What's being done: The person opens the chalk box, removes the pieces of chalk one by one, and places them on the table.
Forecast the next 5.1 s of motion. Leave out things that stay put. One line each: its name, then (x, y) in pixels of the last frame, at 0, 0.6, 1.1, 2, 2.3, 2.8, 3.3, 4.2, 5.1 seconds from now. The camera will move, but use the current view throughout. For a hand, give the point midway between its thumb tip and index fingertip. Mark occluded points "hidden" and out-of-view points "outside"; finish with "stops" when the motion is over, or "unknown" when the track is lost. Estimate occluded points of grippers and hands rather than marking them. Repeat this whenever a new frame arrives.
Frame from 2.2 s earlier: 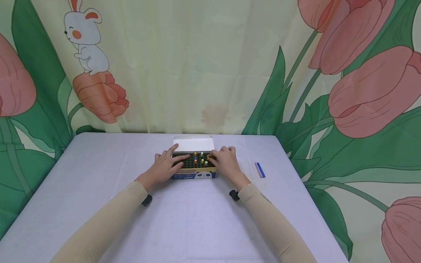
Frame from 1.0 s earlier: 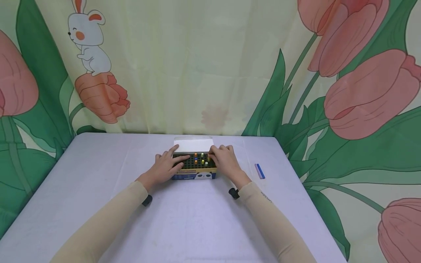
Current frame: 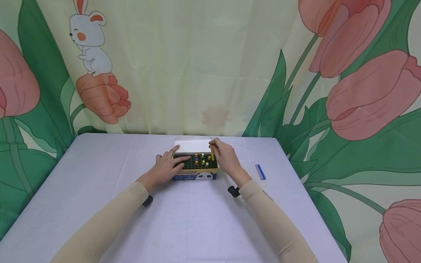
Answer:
golden yellow chalk stick: (212, 153) (216, 153) (225, 149) (242, 154) (247, 156) (253, 164) (256, 168) (257, 172) (257, 172)
right hand: (211, 146) (213, 144) (223, 137) (241, 143) (247, 147) (254, 155) (257, 160) (257, 165) (251, 142)

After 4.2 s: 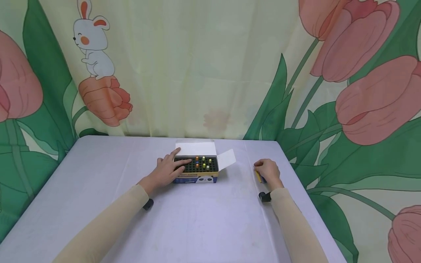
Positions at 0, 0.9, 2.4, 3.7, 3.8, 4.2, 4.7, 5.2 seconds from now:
right hand: (258, 168) (252, 144) (210, 160) (207, 154) (207, 154) (208, 151) (209, 148) (212, 143)

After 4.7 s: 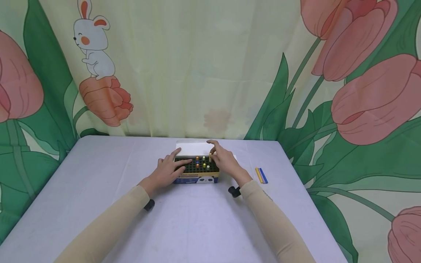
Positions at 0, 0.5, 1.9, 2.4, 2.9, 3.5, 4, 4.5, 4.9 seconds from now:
light yellow chalk stick: (210, 158) (211, 156) (217, 149) (222, 150) (231, 155) (235, 157) (238, 158) (242, 158) (245, 161)
right hand: (210, 148) (213, 143) (220, 140) (224, 140) (231, 144) (235, 147) (237, 147) (242, 148) (245, 152)

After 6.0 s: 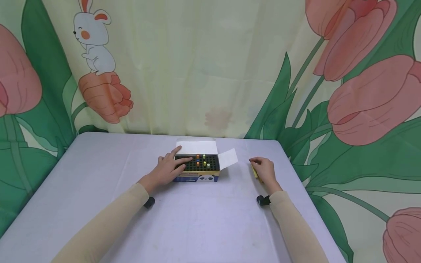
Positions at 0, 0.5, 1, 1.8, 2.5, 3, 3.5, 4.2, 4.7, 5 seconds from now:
right hand: (254, 161) (256, 165) (257, 168) (236, 143) (211, 168) (211, 169) (210, 168) (210, 166) (210, 165) (210, 162)

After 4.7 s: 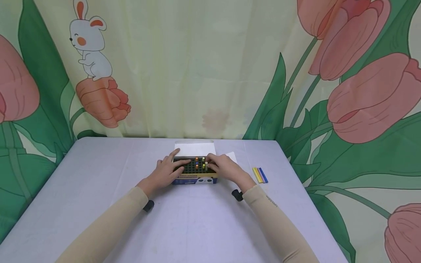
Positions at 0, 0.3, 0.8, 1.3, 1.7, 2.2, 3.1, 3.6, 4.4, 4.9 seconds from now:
pale green chalk stick: (207, 166) (207, 165) (208, 163) (211, 162) (211, 158) (213, 156) (222, 153) (227, 153) (234, 155) (235, 159)
right hand: (208, 166) (208, 163) (211, 159) (214, 154) (217, 152) (219, 150) (223, 144) (228, 144) (235, 146) (236, 150)

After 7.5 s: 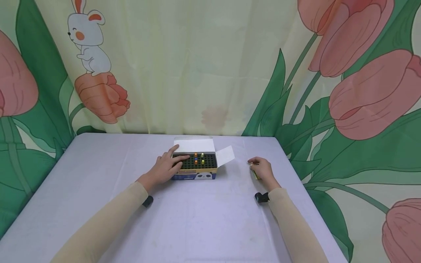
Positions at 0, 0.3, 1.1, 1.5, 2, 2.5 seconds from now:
right hand: (253, 165) (253, 167) (253, 167) (253, 166) (251, 156) (238, 138)

